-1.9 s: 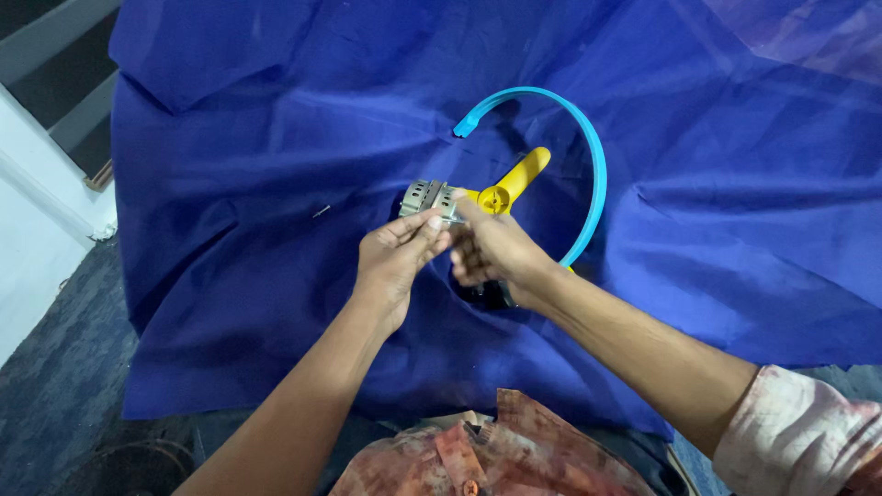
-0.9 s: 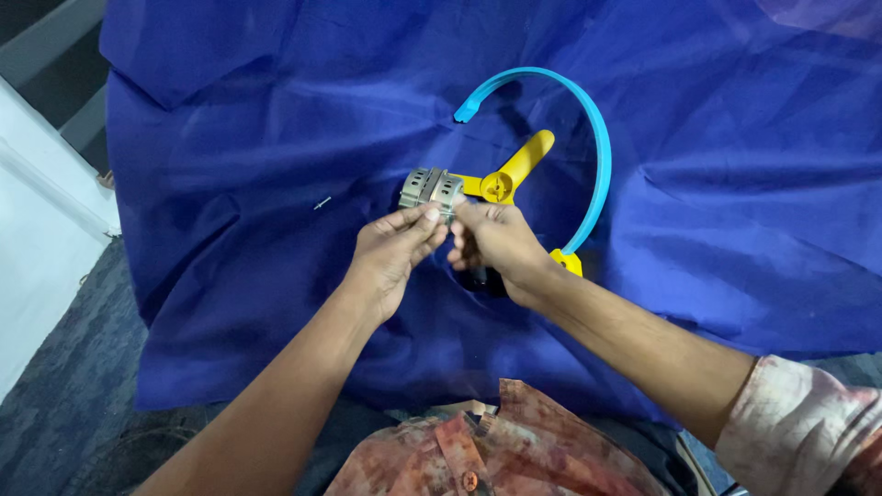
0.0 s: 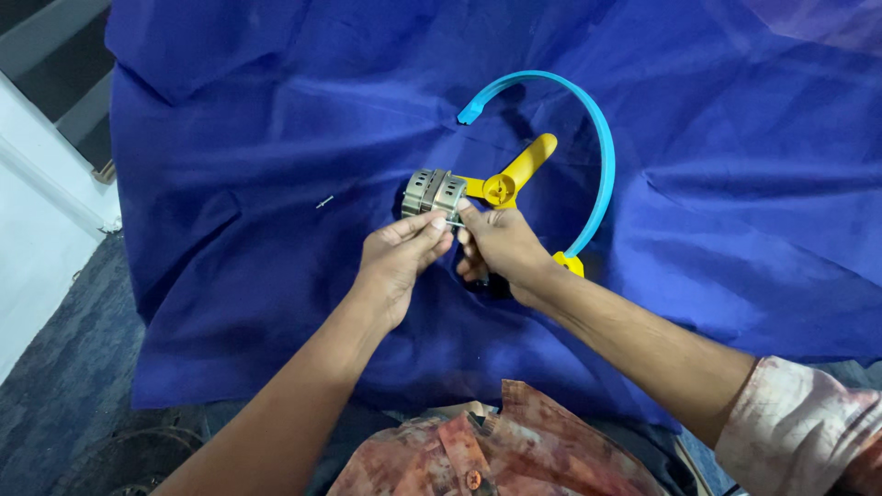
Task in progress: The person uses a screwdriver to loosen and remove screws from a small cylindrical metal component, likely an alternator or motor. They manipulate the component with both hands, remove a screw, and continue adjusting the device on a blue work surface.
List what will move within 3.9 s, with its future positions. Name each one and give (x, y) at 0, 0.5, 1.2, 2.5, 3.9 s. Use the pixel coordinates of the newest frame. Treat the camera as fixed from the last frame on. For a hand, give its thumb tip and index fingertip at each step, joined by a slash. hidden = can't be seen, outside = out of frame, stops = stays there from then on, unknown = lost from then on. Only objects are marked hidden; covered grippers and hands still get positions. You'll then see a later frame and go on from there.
long silver screw: (453, 223) (461, 226) (447, 219) (458, 226) (457, 204)
right hand: (462, 205)/(466, 243) (470, 191)/(470, 242) (453, 209)/(456, 235) (462, 209)/(467, 248) (466, 194)/(456, 214)

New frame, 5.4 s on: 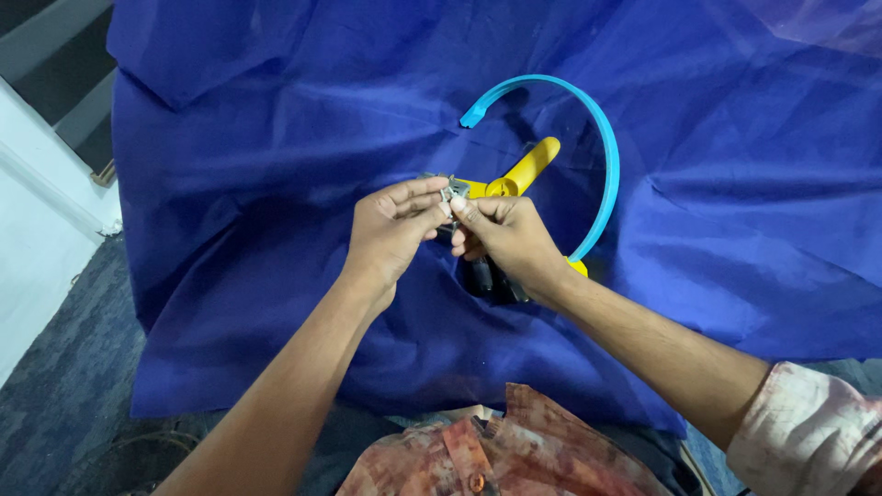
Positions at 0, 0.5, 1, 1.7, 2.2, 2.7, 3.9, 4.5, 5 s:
cylindrical metal motor: (449, 189) (449, 189) (449, 189) (449, 189) (449, 189) (449, 189) (449, 189) (438, 187) (431, 172)
long silver screw: (446, 201) (447, 199) (443, 196) (442, 193) (441, 191) (386, 217) hidden (345, 188) (345, 188)
left hand: (445, 203)/(446, 182) (449, 196)/(448, 182) (444, 200)/(429, 166) (441, 200)/(426, 173) (436, 197)/(421, 172) (378, 220)/(374, 214) (352, 170)/(347, 175) (412, 221)/(412, 200) (391, 205)/(383, 178)
right hand: (459, 201)/(449, 231) (470, 193)/(445, 230) (475, 191)/(453, 220) (461, 200)/(448, 213) (460, 197)/(444, 221) (446, 228)/(433, 243) (453, 238)/(442, 249) (454, 229)/(494, 159) (425, 205)/(440, 183)

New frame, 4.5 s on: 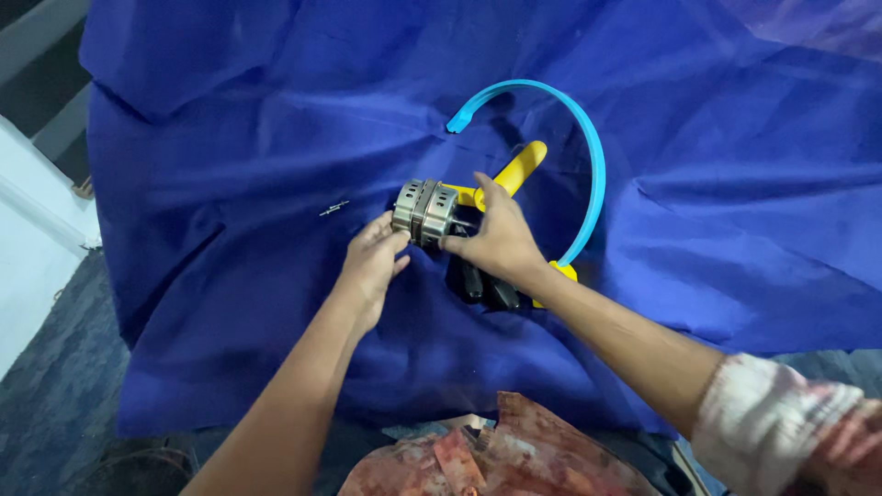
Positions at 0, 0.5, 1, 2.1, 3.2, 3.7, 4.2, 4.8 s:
cylindrical metal motor: (425, 212) (413, 205) (377, 240) (377, 235) (363, 228) stops
black-handled screwdriver: (470, 276) (470, 276) (462, 254) (465, 235) (441, 252) (443, 253) stops
left hand: (404, 237)/(403, 215) (382, 223)/(373, 195) (382, 232)/(342, 221) (379, 255)/(346, 230) (379, 236)/(342, 217) (383, 241)/(348, 226) stops
right hand: (446, 243)/(483, 173) (415, 222)/(431, 199) (446, 229)/(462, 217) (471, 223)/(464, 242) (449, 264)/(456, 256) (455, 266)/(459, 252) (452, 277)/(461, 267) (448, 278)/(457, 267)

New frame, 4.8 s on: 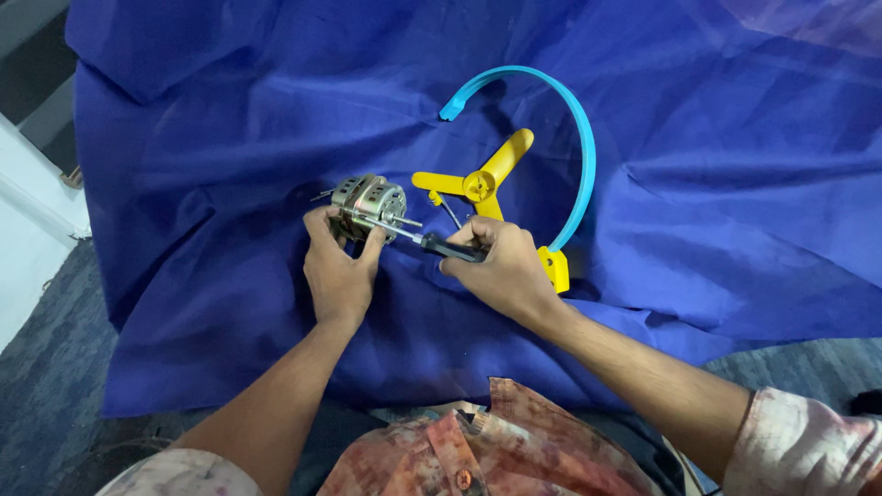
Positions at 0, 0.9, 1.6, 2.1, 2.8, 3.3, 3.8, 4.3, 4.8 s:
black-handled screwdriver: (440, 245) (434, 246) (434, 244) (432, 238) (433, 243) (435, 238) (425, 229) (434, 232) (438, 232)
right hand: (445, 265)/(454, 254) (445, 243)/(452, 257) (443, 240)/(450, 257) (439, 241)/(446, 244) (429, 254)/(437, 249) (434, 244)/(444, 232) (431, 230)/(443, 206) (433, 231)/(446, 221) (439, 219)/(445, 228)

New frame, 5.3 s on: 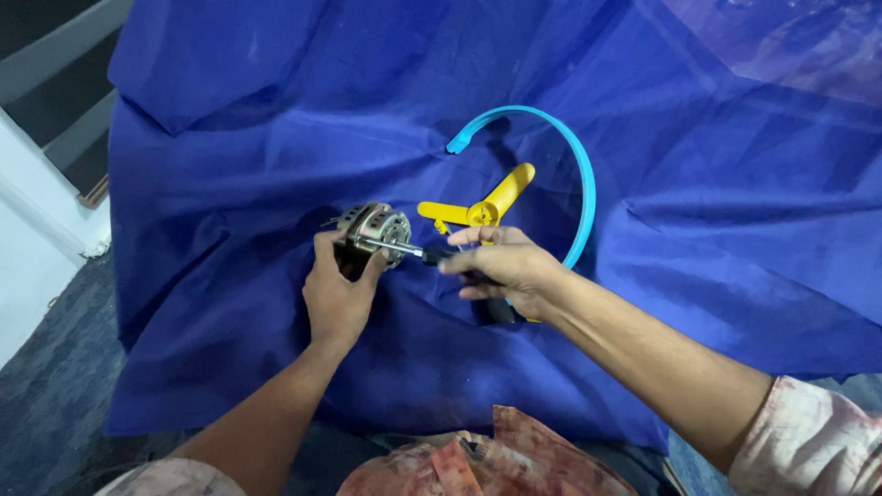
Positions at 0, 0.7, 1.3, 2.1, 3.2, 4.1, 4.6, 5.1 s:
right hand: (449, 263)/(453, 244) (454, 245)/(441, 279) (451, 251)/(442, 263) (436, 257)/(446, 265) (455, 248)/(447, 266) (448, 255)/(449, 264) (444, 267)/(451, 260) (440, 266)/(443, 256)

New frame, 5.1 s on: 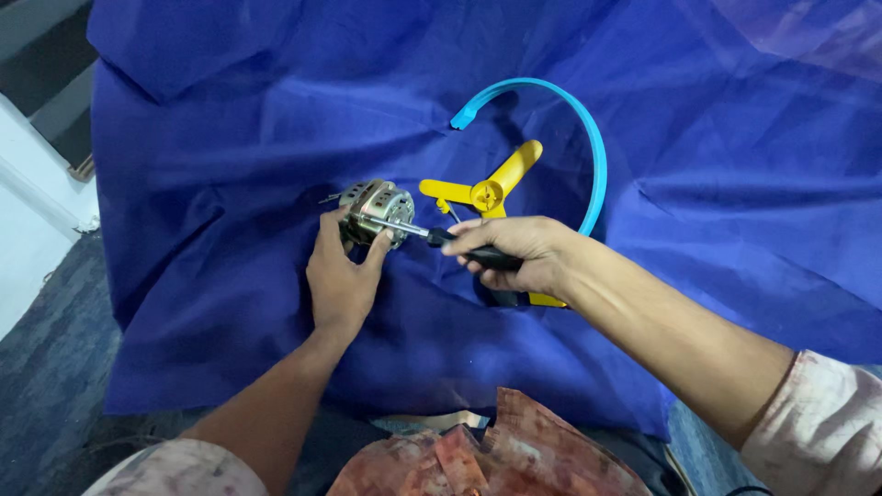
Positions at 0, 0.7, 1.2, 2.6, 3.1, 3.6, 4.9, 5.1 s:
left hand: (387, 235)/(350, 210) (386, 232)/(352, 208) (387, 232)/(353, 206) (384, 234)/(351, 207) (384, 230)/(351, 206) (383, 229)/(349, 205) (388, 230)/(334, 196) (389, 230)/(343, 204)
right hand: (449, 245)/(451, 235) (450, 235)/(446, 245) (455, 226)/(451, 228) (474, 224)/(462, 240) (448, 204)/(455, 218) (438, 225)/(466, 202) (441, 235)/(456, 221) (454, 250)/(460, 220)

